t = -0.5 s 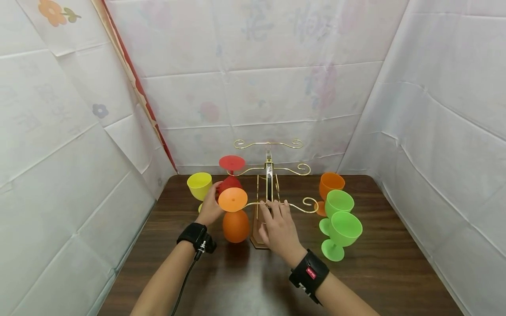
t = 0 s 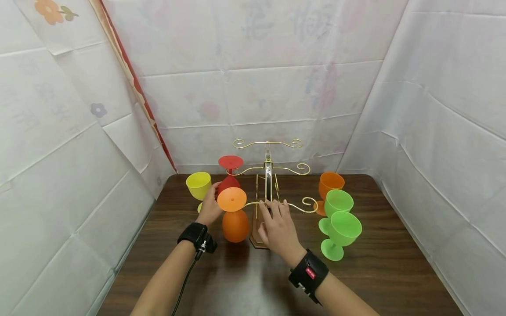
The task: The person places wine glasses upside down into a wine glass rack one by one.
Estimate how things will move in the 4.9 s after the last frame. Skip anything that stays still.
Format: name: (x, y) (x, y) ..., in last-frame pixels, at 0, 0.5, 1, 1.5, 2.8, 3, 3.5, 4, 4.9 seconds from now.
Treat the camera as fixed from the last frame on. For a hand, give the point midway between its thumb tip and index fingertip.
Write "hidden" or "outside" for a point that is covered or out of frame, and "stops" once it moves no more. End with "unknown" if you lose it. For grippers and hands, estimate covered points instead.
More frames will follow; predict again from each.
left hand: (219, 191) (222, 192) (222, 191) (223, 190) (214, 196) (210, 198) (192, 197) (185, 196) (188, 192)

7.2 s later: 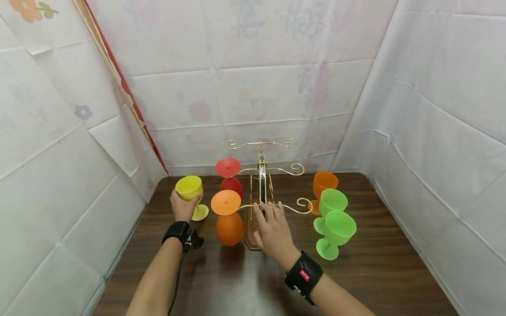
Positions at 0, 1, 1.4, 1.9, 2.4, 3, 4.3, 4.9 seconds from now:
yellow plastic wine glass: (191, 195) (193, 211) (196, 218) (196, 234) (199, 249) (211, 263) (253, 258) (265, 261)
left hand: (181, 191) (181, 206) (182, 214) (183, 232) (185, 248) (200, 261) (243, 255) (253, 259)
right hand: (250, 217) (250, 217) (250, 217) (251, 218) (251, 219) (252, 219) (259, 243) (260, 258)

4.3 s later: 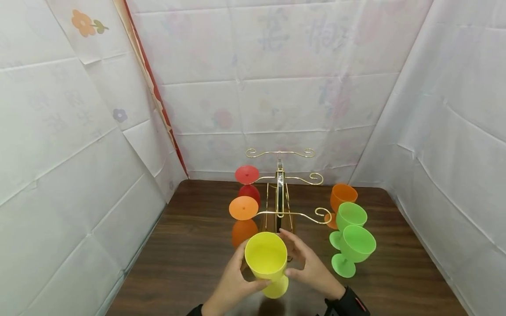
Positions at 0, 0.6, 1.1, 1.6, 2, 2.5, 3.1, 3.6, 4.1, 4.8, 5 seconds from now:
yellow plastic wine glass: (268, 262) (280, 266) (281, 280) (273, 286) (273, 288) (264, 279) (268, 270) (267, 270) (272, 265) (271, 271) (267, 269)
left hand: (258, 259) (268, 263) (254, 255) (265, 270) (267, 278) (257, 269) (259, 271) (260, 271) (260, 271) (261, 276) (259, 276)
right hand: (274, 248) (275, 264) (277, 281) (264, 308) (262, 311) (271, 307) (268, 273) (267, 275) (270, 272) (268, 278) (266, 277)

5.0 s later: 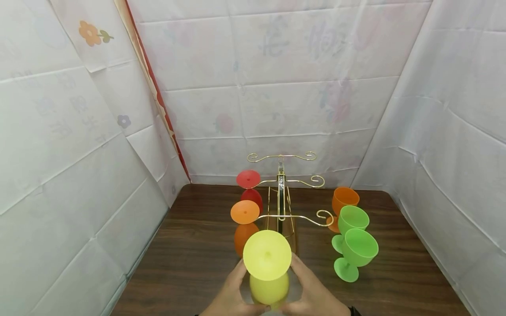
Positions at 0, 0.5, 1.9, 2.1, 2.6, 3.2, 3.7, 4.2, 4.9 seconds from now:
yellow plastic wine glass: (269, 271) (258, 269) (237, 258) (232, 254) (212, 245) (206, 231) (207, 216) (214, 204) (222, 190)
left hand: (260, 278) (249, 273) (231, 264) (225, 261) (206, 255) (199, 237) (200, 222) (207, 211) (214, 197)
right hand: (268, 280) (271, 248) (269, 228) stops

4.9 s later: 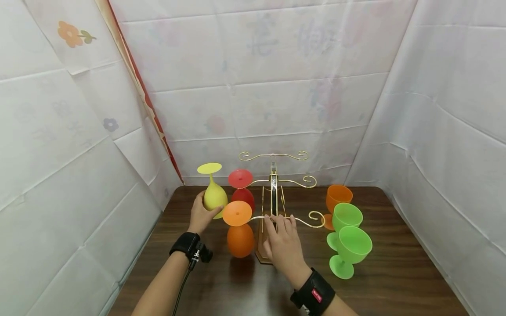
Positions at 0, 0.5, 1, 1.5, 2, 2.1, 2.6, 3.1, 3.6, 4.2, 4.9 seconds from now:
yellow plastic wine glass: (214, 192) (217, 185) (219, 181) (221, 175) (225, 172) (226, 171) (231, 168) (238, 165) (242, 166) (244, 168) (240, 167)
left hand: (206, 199) (210, 192) (212, 187) (215, 182) (219, 179) (220, 178) (226, 176) (228, 171) (231, 173) (235, 175) (229, 174)

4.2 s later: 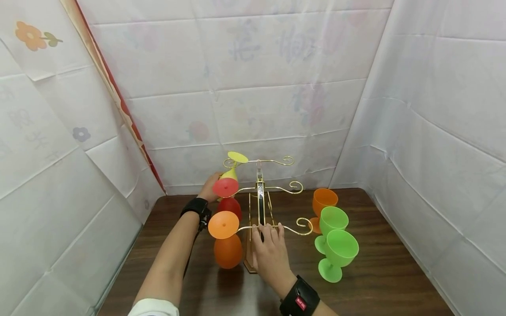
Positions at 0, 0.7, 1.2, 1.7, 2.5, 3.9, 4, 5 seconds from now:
left hand: (220, 182) (215, 182) (216, 181) (222, 183) (219, 183) (217, 179) (216, 180) (206, 191)

